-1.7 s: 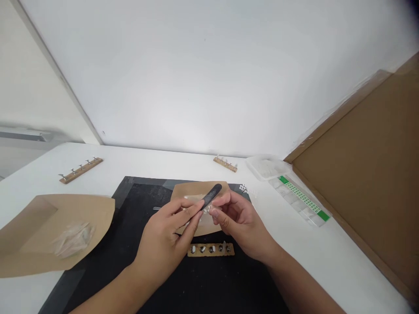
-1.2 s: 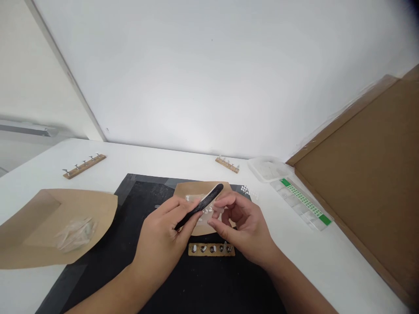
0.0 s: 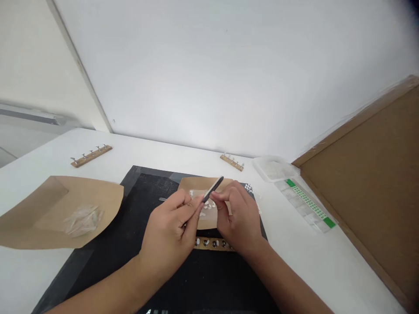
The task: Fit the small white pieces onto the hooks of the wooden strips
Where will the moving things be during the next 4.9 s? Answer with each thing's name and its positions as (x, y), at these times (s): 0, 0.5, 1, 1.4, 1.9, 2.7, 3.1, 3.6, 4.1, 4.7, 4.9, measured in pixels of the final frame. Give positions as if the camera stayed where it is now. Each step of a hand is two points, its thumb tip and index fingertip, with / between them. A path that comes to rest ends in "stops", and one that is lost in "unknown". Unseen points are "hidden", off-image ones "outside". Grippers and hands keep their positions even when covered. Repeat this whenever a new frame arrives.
black nail file: (204, 201) (202, 197) (202, 198) (204, 203) (203, 204) (163, 176) (153, 171) (155, 183) stops
clear artificial nail tip: (209, 195) (210, 192) (211, 193) (215, 199) (205, 205) (227, 195) (229, 196) (217, 209) (215, 221) (218, 226) (217, 227)
left hand: (200, 206)/(206, 212) (198, 205)/(201, 215) (199, 204)/(204, 216) (201, 206)/(206, 214) (200, 206)/(205, 214) (164, 176)/(164, 166) (159, 182)/(154, 179) (192, 191)/(192, 194) (211, 219)/(215, 216) (215, 222)/(222, 224) (215, 221)/(219, 228)
right hand: (217, 199)/(217, 210) (216, 195)/(217, 208) (216, 194)/(217, 207) (220, 198)/(222, 204) (215, 198)/(218, 211) (230, 194)/(229, 196) (231, 195)/(231, 196) (219, 207)/(226, 209) (220, 221)/(230, 229) (222, 224)/(233, 238) (218, 229)/(233, 240)

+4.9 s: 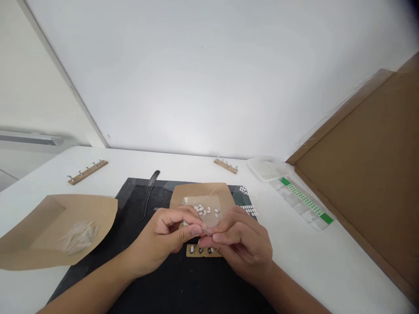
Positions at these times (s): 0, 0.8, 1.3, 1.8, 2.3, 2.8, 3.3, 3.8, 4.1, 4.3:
clear artificial nail tip: (204, 231) (208, 241) (206, 241) (234, 251) (229, 250) (229, 248) (228, 248) (231, 253) (226, 253) (227, 250)
left hand: (202, 226)/(207, 233) (208, 230)/(205, 234) (207, 232)/(200, 221) (187, 221)/(209, 204) (188, 230)/(198, 195) (189, 232)/(200, 197) (189, 236)/(205, 204) (190, 237)/(208, 217) (184, 235)/(201, 217) (182, 234)/(197, 214)
right hand: (205, 233)/(218, 243) (201, 261)/(214, 238) (201, 261)/(206, 233) (231, 265)/(236, 244) (223, 262)/(235, 250) (223, 262)/(234, 248) (222, 263)/(233, 244) (231, 266)/(234, 247) (229, 264)/(231, 257) (231, 258)/(231, 256)

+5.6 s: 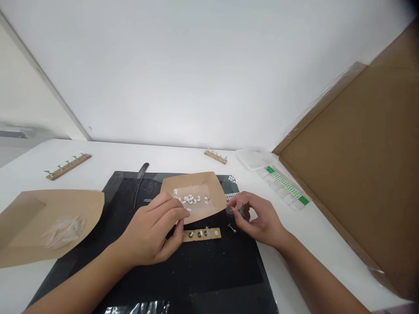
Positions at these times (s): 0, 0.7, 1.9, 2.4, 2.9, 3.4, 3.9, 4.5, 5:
clear artificial nail tip: (230, 208) (228, 209) (207, 234) (208, 233) (208, 233) (197, 235) (192, 234) stops
left hand: (180, 220)/(189, 218) (184, 241)/(179, 230) (191, 238)/(192, 238) (190, 235)/(191, 236) (190, 232)/(190, 233) (185, 237)/(181, 234) (186, 238)/(184, 231) stops
right hand: (234, 212)/(239, 212) (234, 210)/(230, 209) (211, 234)/(208, 233) (213, 233)/(209, 231) (213, 235)/(212, 235) (202, 239)/(201, 246) (195, 236)/(197, 238) (190, 237)/(196, 240) (191, 233)/(198, 239)

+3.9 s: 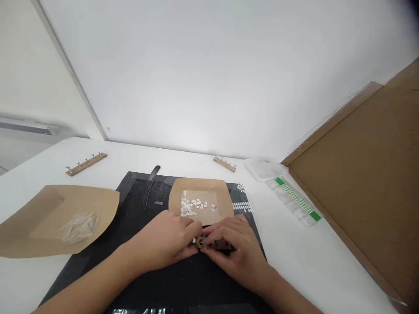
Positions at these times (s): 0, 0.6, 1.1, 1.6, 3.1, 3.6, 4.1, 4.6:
left hand: (196, 245)/(193, 238) (195, 244)/(197, 233) (193, 244)/(195, 235) (192, 245)/(191, 239) (193, 242)/(186, 244) (192, 245)/(189, 241) (195, 245)/(194, 239) (197, 245)/(201, 239)

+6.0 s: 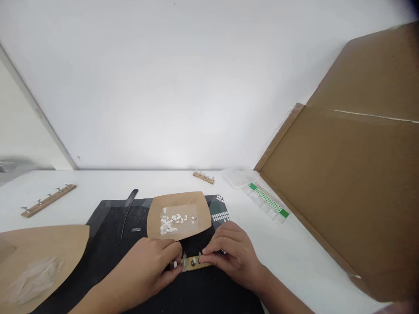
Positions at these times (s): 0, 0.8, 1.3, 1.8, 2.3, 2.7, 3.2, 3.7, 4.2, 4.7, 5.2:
small metal nail stand peg: hidden hidden (222, 250) (221, 250) (213, 242) (209, 255) (209, 257) stops
left hand: (176, 263)/(177, 265) (175, 263)/(170, 267) (173, 264)/(171, 267) (172, 264)/(169, 267) (171, 264)/(170, 265) (172, 263)/(169, 264) (172, 263)/(169, 265) (167, 270)/(168, 267) stops
right hand: (200, 260)/(205, 253) (214, 254)/(220, 257) (222, 254)/(225, 249) (224, 249)/(223, 251) (216, 240)/(214, 244) (209, 255)/(210, 255) (211, 260)/(212, 257) (210, 261)/(212, 259) (201, 273)/(200, 258) (200, 270)/(202, 260) (206, 259)/(212, 256)

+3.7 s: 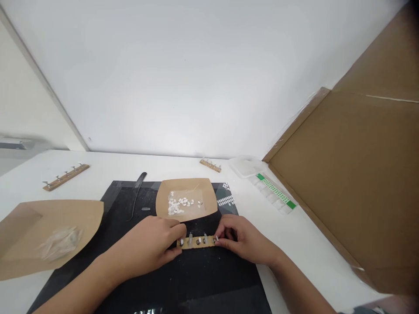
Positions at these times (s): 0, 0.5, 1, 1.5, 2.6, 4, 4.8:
small metal nail stand peg: (215, 239) (215, 239) (215, 239) (214, 239) (193, 221) (192, 228) (191, 228)
left hand: (175, 246)/(177, 244) (175, 245)/(179, 243) (175, 246)/(179, 242) (176, 247)/(179, 244) (182, 228)/(188, 220) (188, 231)/(192, 237) (189, 224)/(185, 236)
right hand: (216, 242)/(217, 241) (207, 251)/(207, 238) (206, 249)/(208, 241) (212, 240)/(218, 238) (197, 219)/(190, 223) (194, 226)/(194, 225) (196, 228)/(191, 229)

